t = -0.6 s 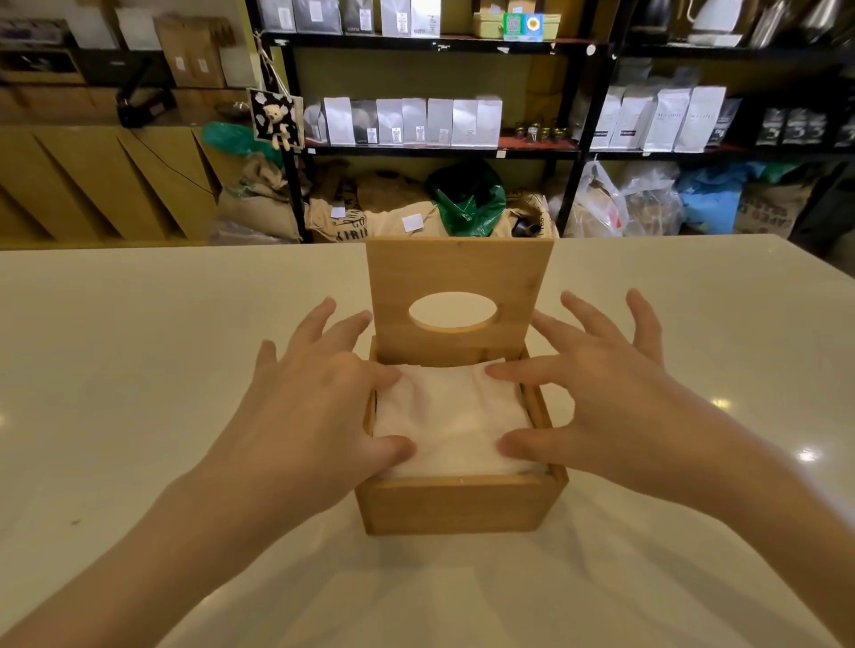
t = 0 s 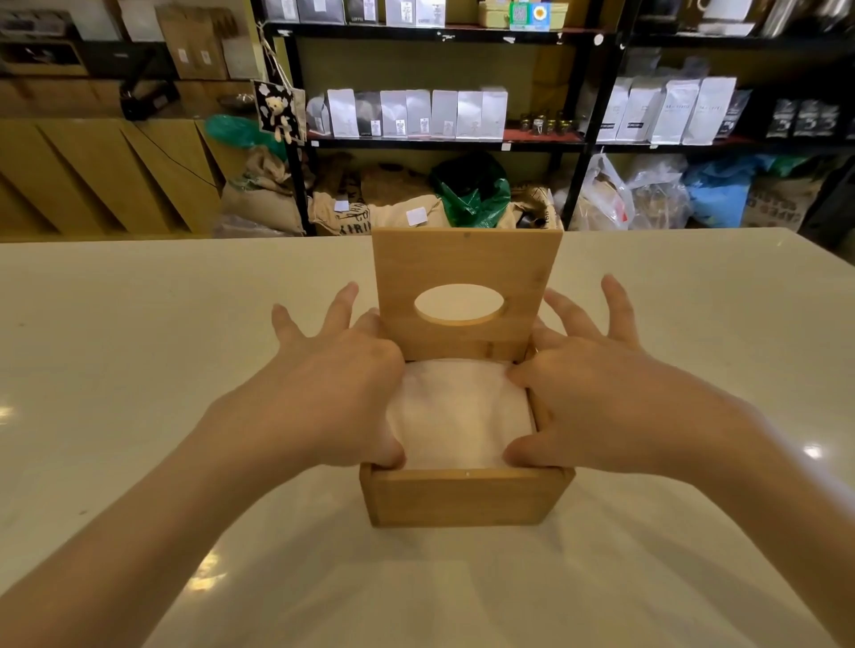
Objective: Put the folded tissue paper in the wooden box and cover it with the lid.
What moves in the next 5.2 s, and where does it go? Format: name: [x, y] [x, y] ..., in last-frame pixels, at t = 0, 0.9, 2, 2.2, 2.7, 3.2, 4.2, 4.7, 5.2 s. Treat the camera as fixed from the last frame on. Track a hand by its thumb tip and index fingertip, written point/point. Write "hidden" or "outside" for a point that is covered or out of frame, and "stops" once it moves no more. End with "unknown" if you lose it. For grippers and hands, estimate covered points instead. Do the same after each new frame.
white folded tissue paper: [457, 414] [463, 413] [467, 417] [466, 418] [474, 428] stops
wooden lid with oval hole: [461, 295] [464, 291] [460, 296] [461, 295] [462, 300] [462, 299] [472, 392] [470, 405] [467, 402]
left hand: [403, 458]/[387, 391] [462, 443]/[460, 369] [407, 434]/[395, 397] [418, 446]/[398, 410] [434, 331]/[419, 300] [436, 280]/[447, 221] [441, 435]/[457, 394] [450, 446]/[445, 391] [459, 434]/[436, 312]
right hand: [497, 439]/[512, 395] [468, 420]/[452, 362] [522, 405]/[507, 382] [538, 422]/[523, 397] [522, 334]/[521, 308] [521, 262]/[496, 215] [540, 438]/[510, 400] [532, 421]/[504, 409] [440, 401]/[412, 404]

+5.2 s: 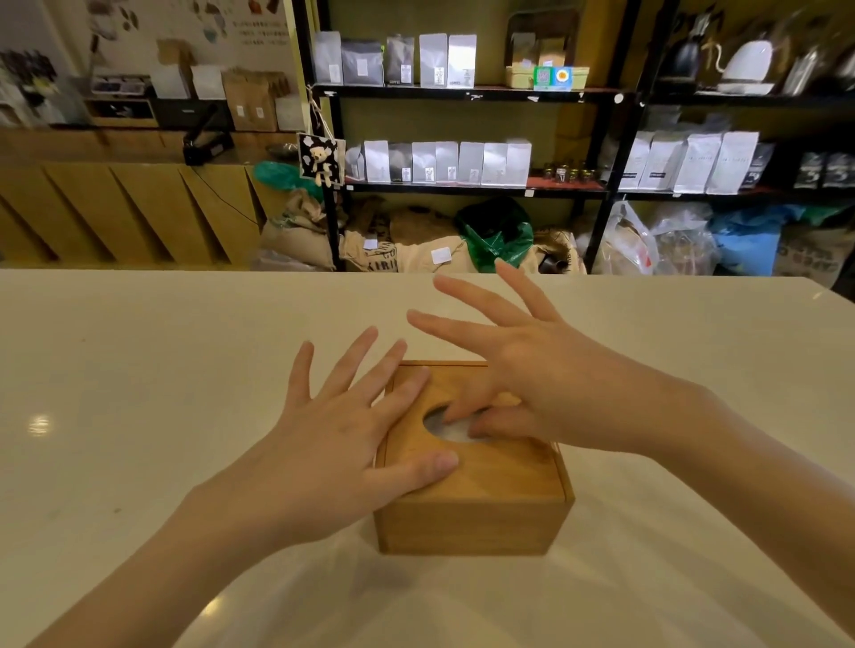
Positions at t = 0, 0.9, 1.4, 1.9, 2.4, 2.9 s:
white folded tissue paper: [452, 426] [460, 427] [462, 419] [465, 394] [458, 394] [470, 373]
left hand: [456, 451]/[444, 342] [458, 449]/[442, 342] [458, 453]/[441, 343] [480, 453]/[472, 371] [446, 393]/[427, 383] [442, 382]/[464, 289]
right hand: [443, 422]/[418, 424] [443, 415]/[446, 431] [452, 393]/[453, 407] [477, 345]/[439, 323] [474, 428]/[450, 341] [486, 411]/[463, 367]

